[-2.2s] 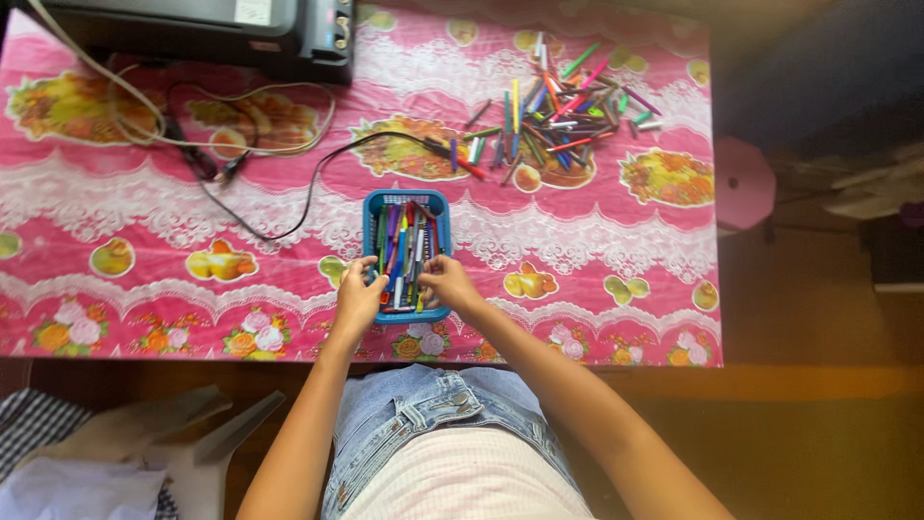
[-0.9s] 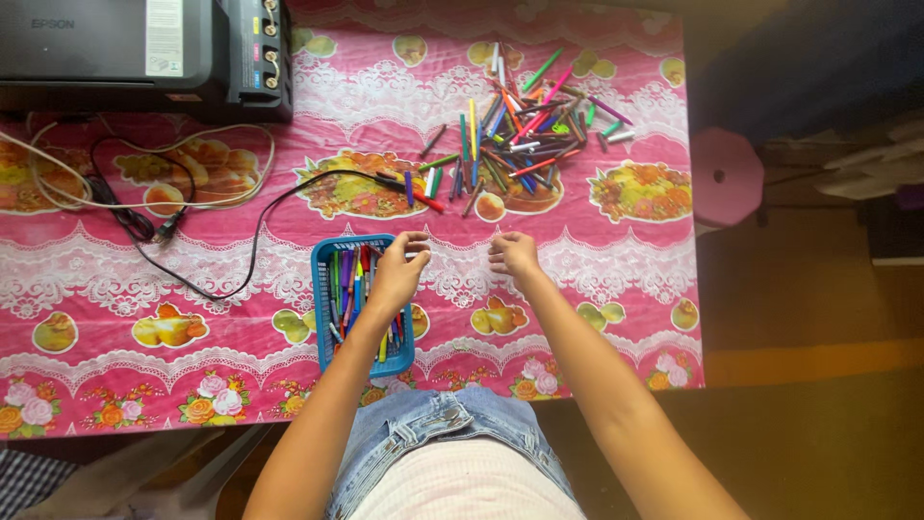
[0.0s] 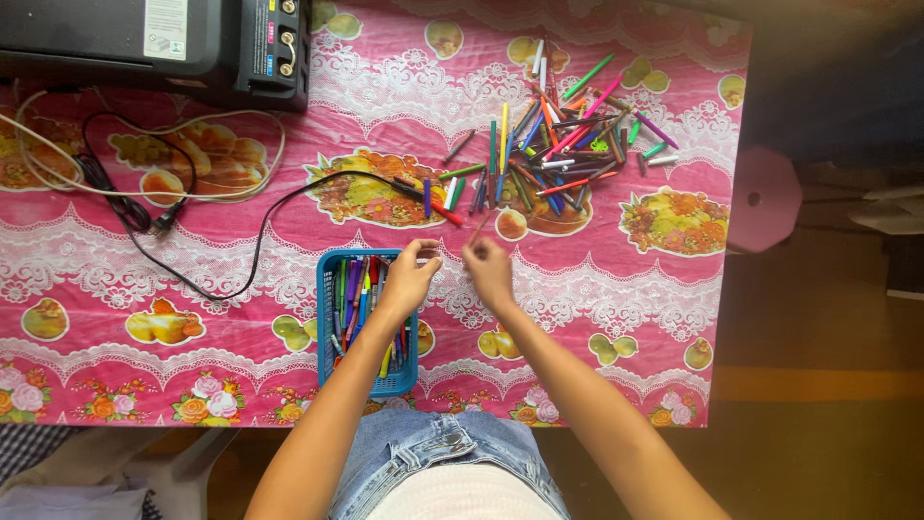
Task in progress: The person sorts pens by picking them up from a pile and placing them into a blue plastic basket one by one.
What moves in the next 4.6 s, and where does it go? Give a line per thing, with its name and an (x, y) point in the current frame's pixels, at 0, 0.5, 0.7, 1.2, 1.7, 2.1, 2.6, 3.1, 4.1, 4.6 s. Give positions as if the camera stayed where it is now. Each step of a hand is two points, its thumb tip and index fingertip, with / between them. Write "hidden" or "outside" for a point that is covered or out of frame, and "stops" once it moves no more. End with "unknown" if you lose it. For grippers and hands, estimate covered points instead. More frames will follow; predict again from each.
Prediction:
short brown pencil: (478, 231) (402, 249) (400, 252) (391, 263) (374, 281) (367, 280) (360, 332) hidden hidden hidden
teal marker: (492, 147) (492, 147) (492, 147) (492, 147) (490, 163) (495, 219) (410, 327) (386, 302) stops
left hand: (439, 259)/(434, 244) (419, 251)/(423, 247) (413, 258)/(416, 255) (403, 268)/(406, 265) (386, 290)/(389, 285) (381, 284)/(384, 278) (367, 340)/(366, 326) (361, 338)/(341, 305) (456, 292)/(457, 275) (455, 277)/(452, 262)
right hand: (462, 249)/(464, 254) (447, 231)/(459, 238) (490, 189)/(502, 196) (496, 207)/(506, 211) (496, 208)/(510, 208) (469, 248)/(477, 249) (393, 367)/(402, 368) (380, 355)/(400, 345) (535, 263)/(537, 261) (566, 213)/(573, 181)

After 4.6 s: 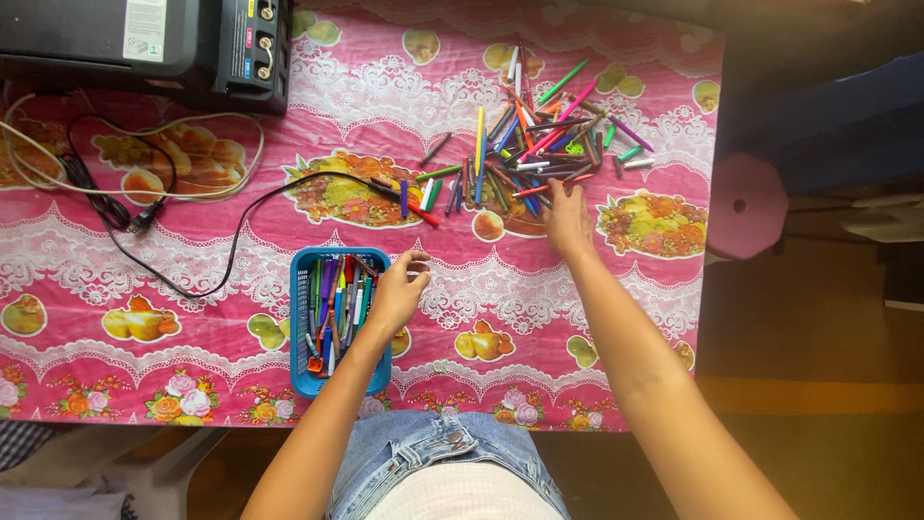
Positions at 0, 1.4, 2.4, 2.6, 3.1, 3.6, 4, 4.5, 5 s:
long orange-red pen: (540, 189) (455, 267) (341, 277) (330, 290) (305, 297) stops
short gray-brown pencil: hidden (552, 190) (451, 300) (402, 326) (358, 351) (337, 336) hidden hidden hidden
left hand: (429, 274)/(428, 258) (435, 292)/(436, 282) (345, 307)/(336, 295) (330, 321)/(321, 311) (319, 325)/(309, 312) (311, 336)/(307, 319) (317, 331)/(315, 315) (416, 292)/(416, 275) (443, 276)/(440, 261)
right hand: (545, 211)/(551, 179) (511, 227)/(518, 214) (448, 302)/(455, 294) (401, 328)/(409, 321) (360, 353)/(370, 342) (346, 353)/(353, 338) (358, 353)/(358, 341) (478, 303)/(476, 294) (493, 247)/(506, 224)

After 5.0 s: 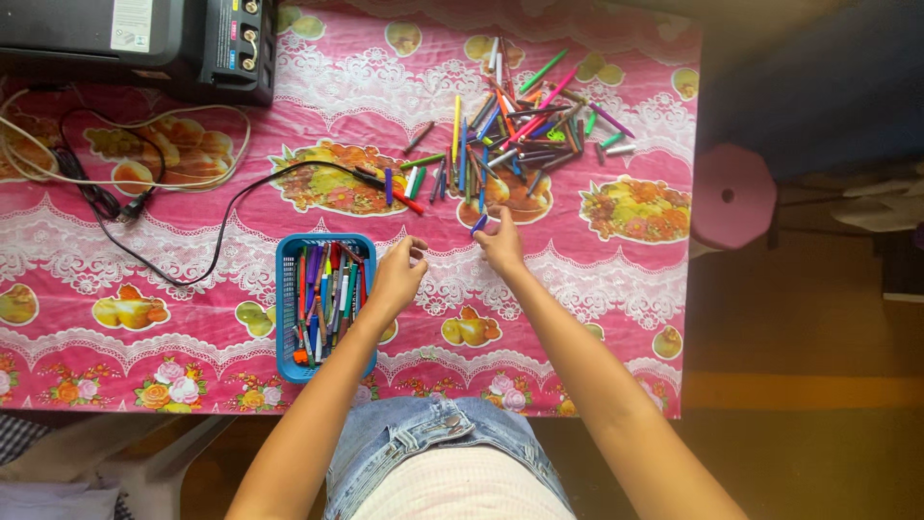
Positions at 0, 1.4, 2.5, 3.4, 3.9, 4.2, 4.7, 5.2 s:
short dark blue marker: (478, 224) (393, 328) hidden hidden hidden hidden hidden hidden
red marker: (409, 202) (359, 317) (329, 351) stops
short purple marker: (388, 186) (388, 186) (388, 186) (395, 193) (393, 199) (337, 261) (314, 292) (287, 305)
gray pencil: hidden hidden hidden hidden (480, 177) (416, 240) (354, 325) (342, 320)
left hand: (426, 261)/(423, 246) (368, 323)/(362, 317) (339, 292)/(337, 277) (385, 198)/(389, 190) (392, 209)/(385, 201) (357, 261)/(348, 258) (334, 294)/(323, 281) (302, 299)/(299, 291)
right hand: (476, 234)/(489, 211) (399, 332)/(397, 305) (401, 287)/(401, 273) (489, 175)/(490, 165) (477, 194)/(486, 182) (414, 263)/(413, 252) (350, 347)/(356, 335) (341, 338)/(341, 321)

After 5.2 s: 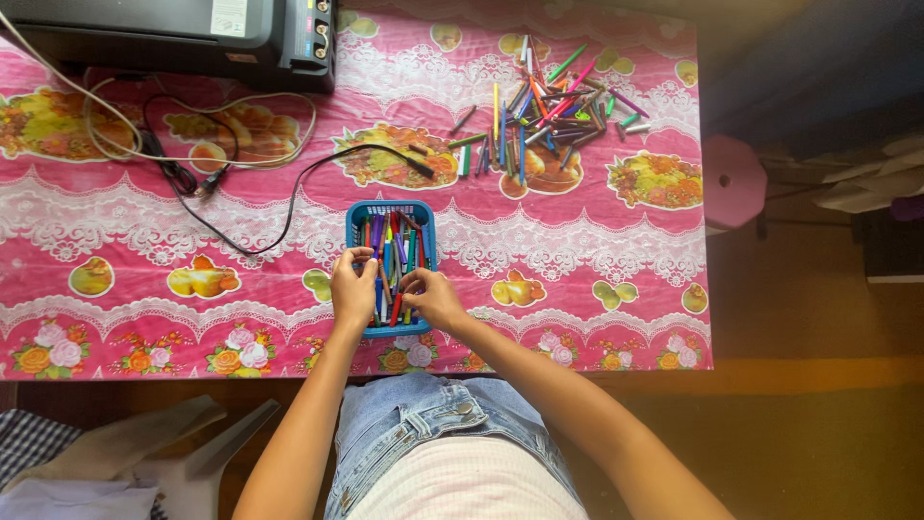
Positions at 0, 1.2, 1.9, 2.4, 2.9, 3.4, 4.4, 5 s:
light blue marker: (502, 149) (502, 149) (439, 172) (421, 186) (407, 206) (370, 256) hidden hidden
short olive pencil: hidden hidden (512, 155) (509, 171) (506, 177) (507, 173) stops
left hand: (372, 260)/(369, 254) (459, 196)/(456, 190) (447, 178)/(450, 178) (431, 193)/(433, 193) (416, 217)/(418, 213) (383, 269)/(372, 259) (397, 214)/(397, 205) (421, 189)/(420, 182)
right hand: (404, 300)/(402, 286) (513, 190)/(527, 176) (457, 205)/(457, 200) (512, 170)/(521, 173) (500, 206)/(502, 210) (426, 299)/(429, 301) (486, 207)/(489, 202) (508, 185)/(520, 175)

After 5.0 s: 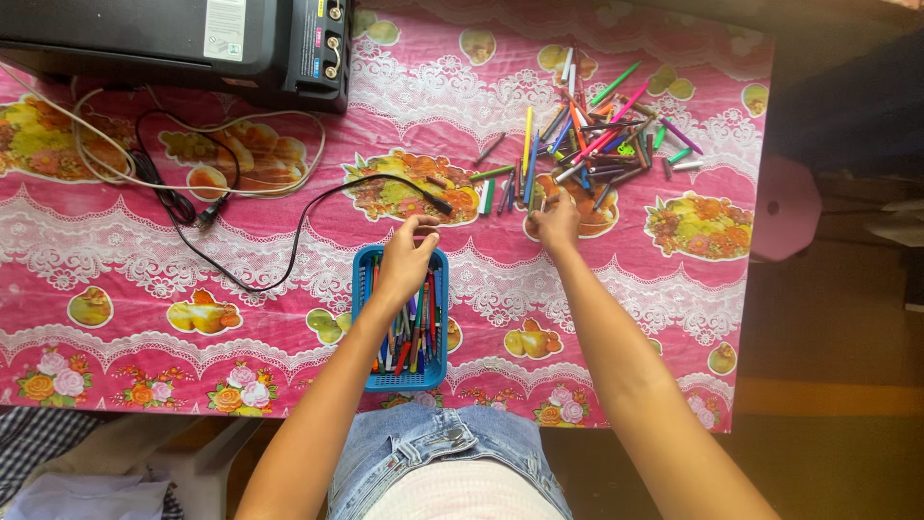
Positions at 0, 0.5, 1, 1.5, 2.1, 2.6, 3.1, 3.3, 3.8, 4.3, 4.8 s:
short olive pencil: (536, 199) (535, 211) (438, 287) (398, 333) hidden hidden hidden hidden hidden hidden hidden
long yellow pen: (527, 139) (527, 139) (527, 139) (527, 139) (527, 139) (527, 139) (532, 127) (517, 128) (415, 255) (376, 320) (386, 302)
long blue pen: (531, 166) (531, 166) (531, 166) (531, 166) (531, 166) (531, 166) (539, 144) (522, 158) (429, 298) (421, 335) (423, 324)
left hand: (436, 234)/(435, 222) (445, 236)/(446, 225) (443, 283)/(443, 276) (385, 330)/(380, 319) (409, 290)/(407, 272) (444, 228)/(446, 215) (446, 217)/(447, 205) (446, 218)/(447, 206) (426, 246)/(425, 249) (385, 311)/(382, 305) (402, 300)/(389, 273)
right hand: (534, 214)/(548, 204) (528, 222)/(538, 213) (428, 298)/(429, 288) (414, 356)/(411, 344) (468, 249)/(466, 241) (542, 173)/(546, 172) (528, 162)/(548, 150) (513, 163)/(533, 150) (418, 297)/(435, 273) (412, 323)/(422, 315) (441, 309)/(463, 281)

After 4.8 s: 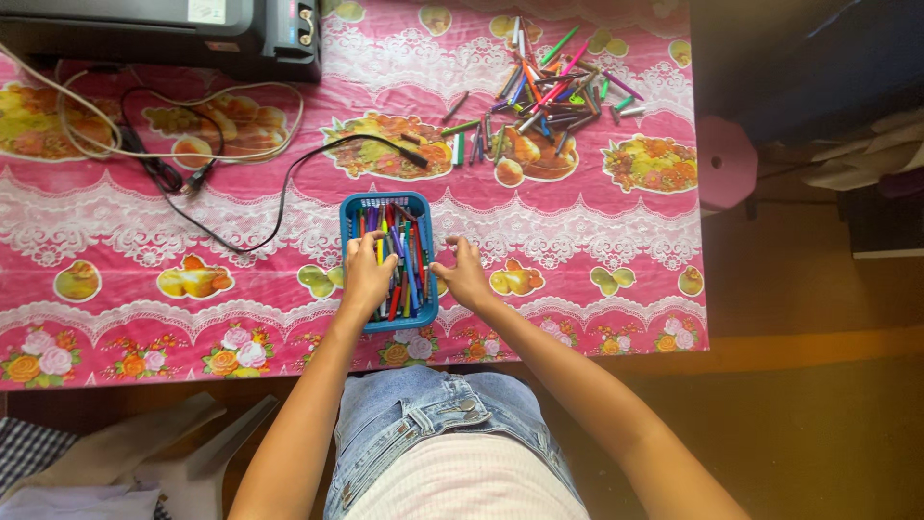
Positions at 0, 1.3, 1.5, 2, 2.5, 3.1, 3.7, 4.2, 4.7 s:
pink pen: (554, 91) (543, 107) (533, 127) (486, 200) (465, 212) stops
small lime green plastic piece: hidden hidden (571, 110) (515, 161) (502, 173) stops
long orange pen: (531, 84) (531, 84) (537, 95) (523, 109) stops
white and blue pen: (530, 121) (530, 121) (531, 154) (484, 218) (471, 235) stops
red marker: hidden hidden hidden hidden (466, 171) (462, 173) (394, 258) (370, 266) hidden
short dark brown pencil: hidden hidden hidden (545, 167) (556, 185) (526, 230) (453, 279) (406, 281) hidden
left hand: (395, 255)/(379, 232) (463, 185)/(460, 176) (465, 193)/(461, 183) (464, 201)/(461, 191) (465, 201)/(462, 192) (464, 194)/(466, 187) (397, 262)/(399, 252) (374, 273)/(376, 259) (412, 246)/(413, 235)
right hand: (431, 266)/(449, 240) (560, 137)/(553, 96) (553, 154)/(541, 117) (502, 204)/(488, 187) (532, 198)/(516, 179) (533, 236)/(537, 228) (452, 279)/(454, 275) (397, 276)/(401, 270) (488, 253)/(491, 245)

